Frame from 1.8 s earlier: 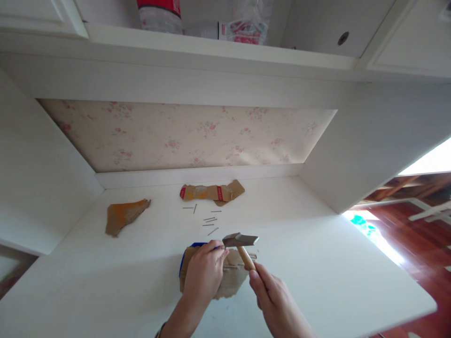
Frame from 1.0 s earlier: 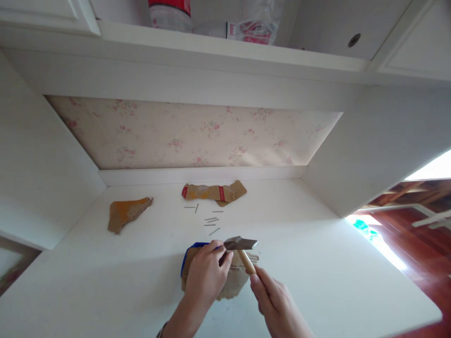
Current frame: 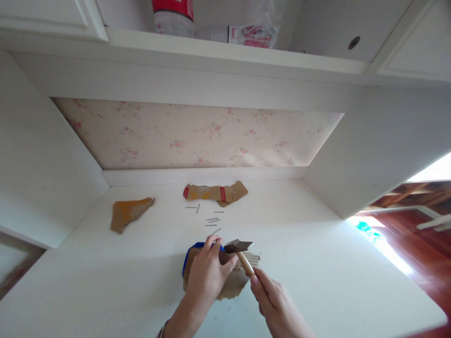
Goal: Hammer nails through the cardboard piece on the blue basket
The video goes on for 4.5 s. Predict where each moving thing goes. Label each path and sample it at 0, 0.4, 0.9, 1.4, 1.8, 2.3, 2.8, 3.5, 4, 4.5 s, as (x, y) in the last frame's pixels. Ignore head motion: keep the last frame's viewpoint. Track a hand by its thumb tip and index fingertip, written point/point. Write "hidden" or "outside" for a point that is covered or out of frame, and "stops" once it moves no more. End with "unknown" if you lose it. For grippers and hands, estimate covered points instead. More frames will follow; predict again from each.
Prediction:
wooden-handled hammer: (245, 263) (269, 259) (278, 270) (277, 272) (276, 274) (271, 262) (272, 263) (267, 264) (254, 270) (255, 272)
thin metal nail: (198, 208) (198, 208) (200, 203) (205, 212) (212, 223) (225, 245) (230, 251) (234, 253) stops
left hand: (230, 253)/(226, 242) (213, 240)/(212, 246) (201, 206)/(196, 208) (204, 211)/(202, 205) (207, 210)/(205, 207) (223, 247)/(224, 251) (226, 254)/(227, 255) (230, 258)/(233, 262) stops
right hand: (252, 274)/(248, 290) (270, 271)/(264, 272) (282, 287)/(272, 282) unknown

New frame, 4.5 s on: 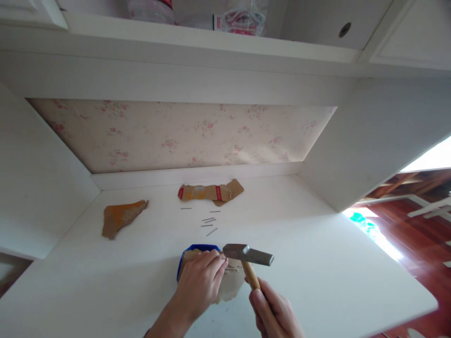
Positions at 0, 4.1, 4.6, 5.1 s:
wooden-handled hammer: (250, 273) hidden hidden (264, 274)
left hand: (225, 262)/(227, 266) (229, 270)/(226, 252) stops

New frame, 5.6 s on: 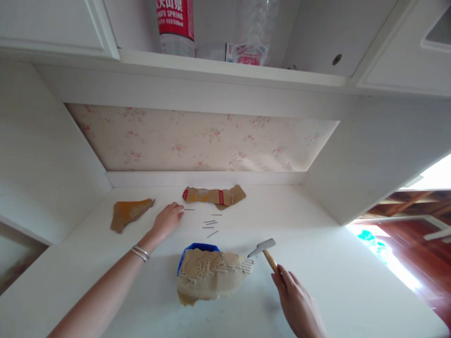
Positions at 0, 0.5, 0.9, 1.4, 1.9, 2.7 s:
thin metal nail: (189, 209) (190, 211) (199, 222) (226, 255) (226, 253) (231, 251)
left hand: (182, 212)/(185, 210) (184, 210)/(187, 213) (191, 224)/(192, 218) (224, 262)/(227, 249) (222, 270)/(227, 251) (228, 253)/(236, 256)
right hand: (276, 275)/(274, 269) (273, 266)/(270, 265) (272, 263)/(274, 254) (235, 262)/(224, 259) (230, 255)/(225, 256) (232, 259)/(224, 257)

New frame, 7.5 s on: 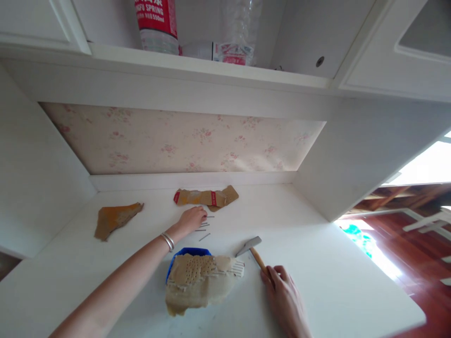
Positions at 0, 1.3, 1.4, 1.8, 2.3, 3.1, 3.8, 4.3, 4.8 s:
wooden-handled hammer: (259, 260) (255, 259) (255, 259) (255, 259) (255, 259) (237, 263) (245, 266) (239, 267) (236, 269)
thin metal nail: (210, 217) (218, 259) (218, 259) (217, 254) (222, 257) (220, 255) (219, 255) (218, 256) hidden
left hand: (209, 219)/(207, 217) (214, 275)/(216, 259) (214, 276)/(216, 259) (216, 261)/(220, 252) (219, 256)/(223, 261) (218, 255)/(224, 262) (218, 257)/(223, 265) stops
right hand: (266, 272)/(263, 272) (224, 256)/(218, 255) (224, 256)/(217, 255) (224, 259)/(216, 249) (247, 259)/(251, 244) (244, 278)/(240, 292) (249, 282)/(242, 291) (244, 284)/(240, 295) (241, 287)/(237, 296)

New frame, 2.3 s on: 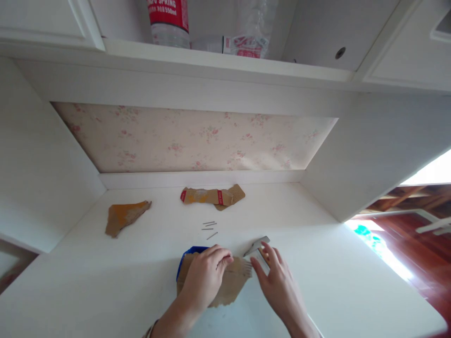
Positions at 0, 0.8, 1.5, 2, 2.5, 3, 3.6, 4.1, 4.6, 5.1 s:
wooden-handled hammer: (266, 257) (248, 264) (256, 267) (249, 267) (246, 269) (249, 271) (274, 252) (267, 251) stops
left hand: (229, 256)/(233, 261) (227, 255)/(233, 263) (228, 257)/(233, 265) (227, 256)/(232, 266) (227, 259)/(231, 267) (230, 265)/(228, 247) (214, 244)/(217, 250) (207, 223)/(206, 226) (204, 223)/(204, 225) (199, 221)/(204, 221)
right hand: (256, 259)/(260, 245) (255, 279)/(251, 293) (261, 283)/(253, 292) (256, 285)/(251, 296) (252, 288)/(248, 297) (253, 289)/(247, 297) (279, 266)/(278, 267) (273, 263)/(271, 268) (270, 258)/(269, 263) (271, 261)/(270, 255)

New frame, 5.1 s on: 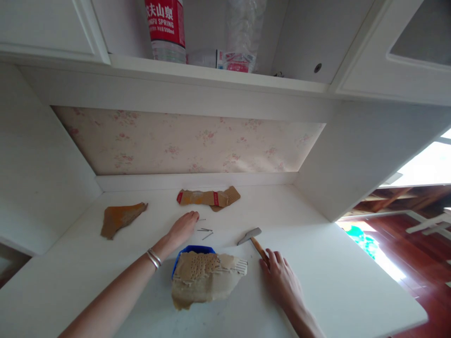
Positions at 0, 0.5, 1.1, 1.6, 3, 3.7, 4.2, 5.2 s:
wooden-handled hammer: (259, 249) (259, 249) (259, 249) (259, 249) (245, 268) (249, 273) stops
thin metal nail: (202, 220) (215, 232) (232, 247) (231, 254) (227, 256) stops
left hand: (195, 221)/(200, 222) (212, 239)/(211, 242) (227, 248)/(226, 256) (225, 256)/(226, 264) (223, 260)/(225, 269) stops
right hand: (264, 259)/(264, 253) (264, 260)/(264, 261) (264, 260)/(263, 260) (264, 261)/(263, 261) (248, 288)/(247, 303) (251, 292)/(245, 295) (251, 294)/(247, 302) (250, 295)/(247, 301)

